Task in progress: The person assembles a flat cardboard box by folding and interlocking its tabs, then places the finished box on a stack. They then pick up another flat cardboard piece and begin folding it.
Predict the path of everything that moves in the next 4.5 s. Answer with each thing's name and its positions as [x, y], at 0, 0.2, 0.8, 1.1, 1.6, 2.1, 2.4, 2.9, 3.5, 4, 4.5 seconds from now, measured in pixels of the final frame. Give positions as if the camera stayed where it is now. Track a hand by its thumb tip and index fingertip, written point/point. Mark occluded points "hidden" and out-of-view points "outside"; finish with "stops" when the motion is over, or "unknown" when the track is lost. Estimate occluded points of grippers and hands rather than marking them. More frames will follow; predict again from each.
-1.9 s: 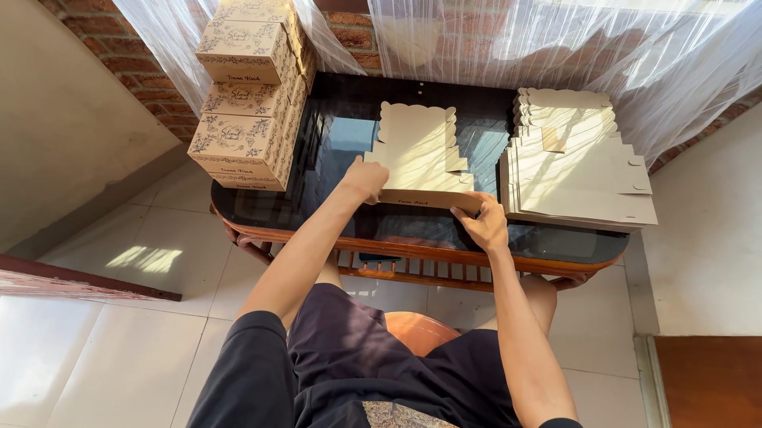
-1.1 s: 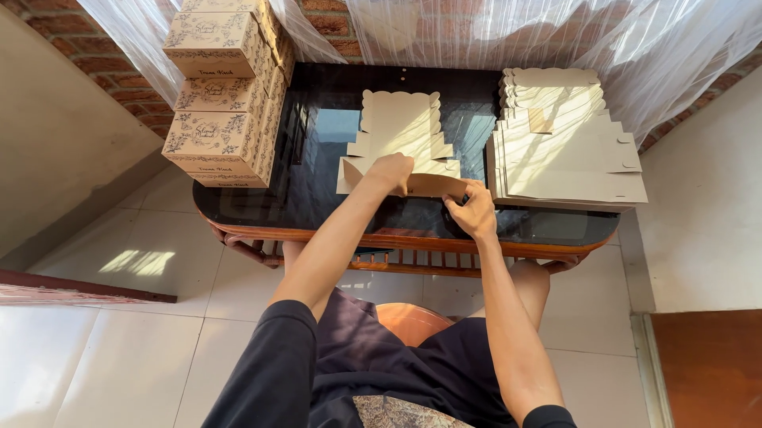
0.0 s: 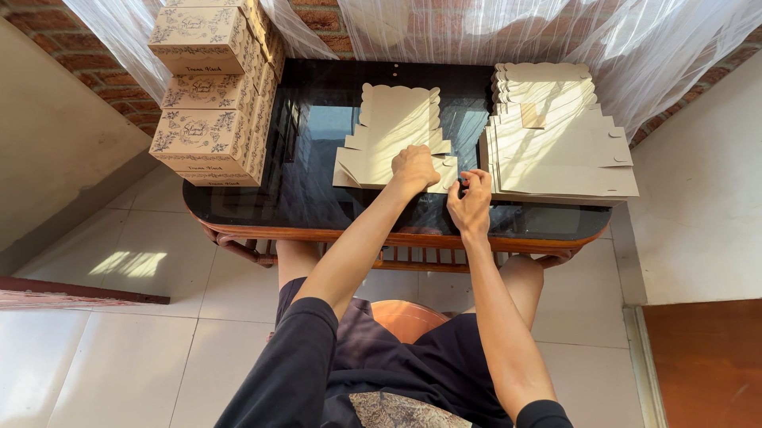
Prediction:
left hand: [433, 176]/[424, 166] [433, 173]/[421, 164] [431, 171]/[420, 165] [428, 175]/[417, 170] [446, 161]/[434, 170] [430, 166]/[424, 171] [427, 163]/[427, 169] [427, 164]/[428, 172] [426, 159]/[429, 169] [427, 172]/[421, 172] [430, 172]/[422, 173]
right hand: [457, 185]/[461, 176] [454, 188]/[459, 186] [453, 188]/[459, 189] [447, 184]/[454, 189] [435, 171]/[440, 168] [439, 169]/[437, 171] [431, 170]/[430, 172] stops

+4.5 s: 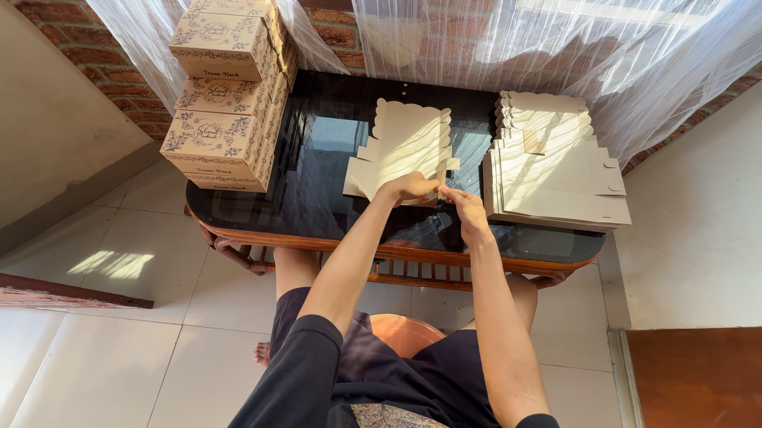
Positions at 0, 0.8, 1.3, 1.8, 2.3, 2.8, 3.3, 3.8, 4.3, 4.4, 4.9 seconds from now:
left hand: [441, 192]/[431, 193] [436, 193]/[430, 188] [436, 194]/[433, 193] [390, 181]/[376, 191] [347, 178]/[354, 181] [346, 185]/[338, 170] [351, 189]/[343, 178] [349, 194]/[342, 176] [341, 189]/[346, 182] [339, 186]/[344, 188] [374, 191]/[377, 198]
right hand: [442, 187]/[445, 192] [440, 188]/[441, 189] [439, 185]/[439, 184] [439, 185]/[438, 188] [446, 180]/[459, 180] [350, 178]/[366, 177] [378, 190]/[380, 202] [392, 189]/[397, 195] [386, 182]/[394, 190] [384, 181]/[393, 189] [367, 175]/[385, 187]

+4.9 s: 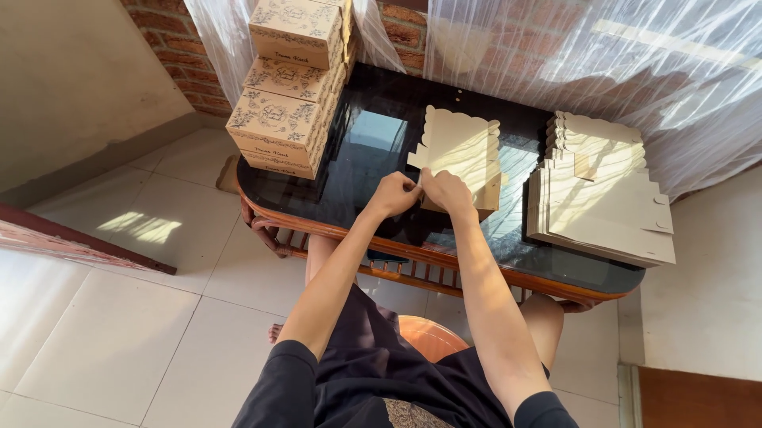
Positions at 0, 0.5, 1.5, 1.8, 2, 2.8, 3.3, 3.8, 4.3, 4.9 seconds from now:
left hand: [422, 191]/[422, 199] [424, 183]/[419, 192] [410, 185]/[413, 190] [412, 184]/[415, 190] [413, 185]/[415, 190] [414, 185]/[416, 190] [422, 180]/[413, 189] [421, 180]/[411, 187] [416, 175]/[413, 186] [412, 176]/[415, 185]

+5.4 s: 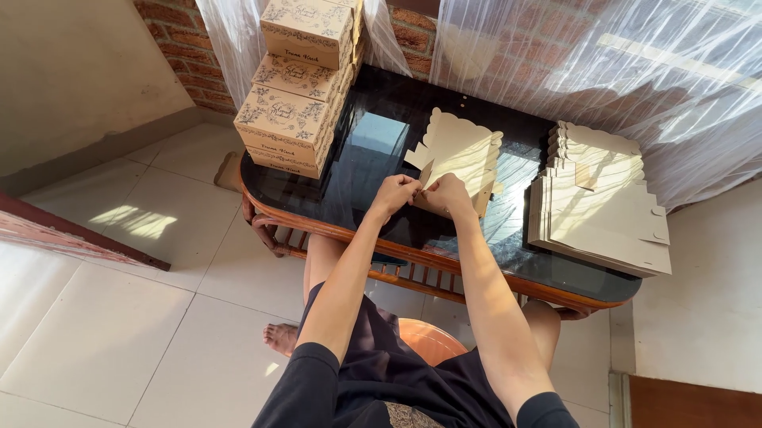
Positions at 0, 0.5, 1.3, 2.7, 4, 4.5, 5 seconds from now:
scalloped cardboard box blank: [456, 166] [458, 170] [458, 182] [455, 185] stops
left hand: [422, 184]/[421, 189] [415, 180]/[419, 177] [412, 184]/[408, 191] [425, 183]/[427, 172] [421, 187]/[427, 178] [421, 184]/[425, 171] [420, 187]/[419, 186]
right hand: [423, 194]/[425, 195] [512, 169]/[505, 172] [502, 196]/[493, 193] [481, 205]/[481, 192] [482, 207]/[481, 201] [478, 204]/[479, 187] [479, 208]/[480, 202]

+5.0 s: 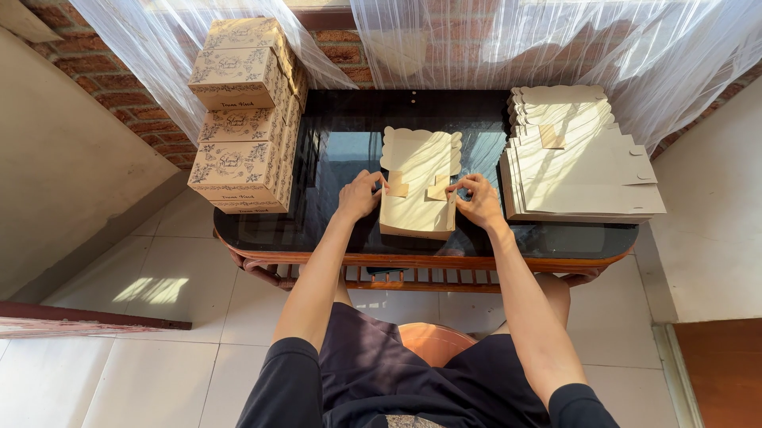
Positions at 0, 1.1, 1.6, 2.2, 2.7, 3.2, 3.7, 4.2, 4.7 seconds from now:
left hand: [384, 191]/[383, 190] [432, 217]/[431, 218] [442, 176]/[441, 192] [456, 184]/[439, 198] [459, 186]/[446, 193] [453, 194]/[440, 197] [447, 185]/[439, 194] stops
right hand: [449, 196]/[449, 189] [447, 196]/[444, 172] [450, 186]/[444, 163] [458, 174]/[448, 164] [456, 170]/[448, 175] [454, 189]/[455, 196] [462, 195]/[461, 190] [452, 191]/[454, 194] [452, 193]/[451, 195]

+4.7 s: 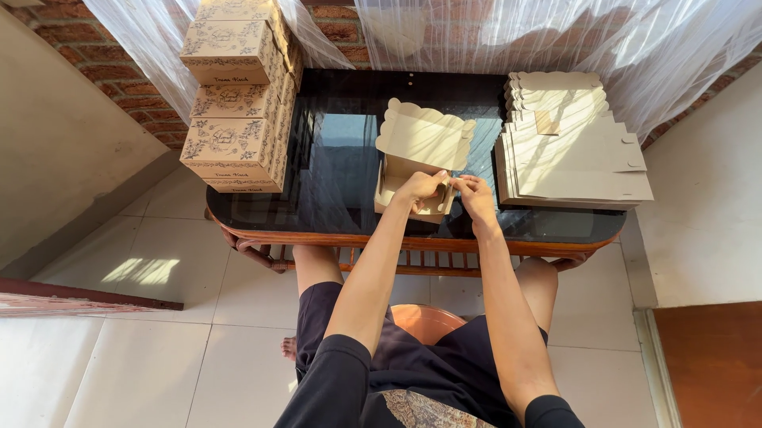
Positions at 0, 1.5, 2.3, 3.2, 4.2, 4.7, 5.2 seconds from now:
left hand: [446, 171]/[434, 181] [448, 181]/[439, 185] [445, 180]/[441, 184] [442, 182]/[443, 185] [448, 186]/[443, 190] [451, 186]/[442, 191] [456, 183]/[443, 190]

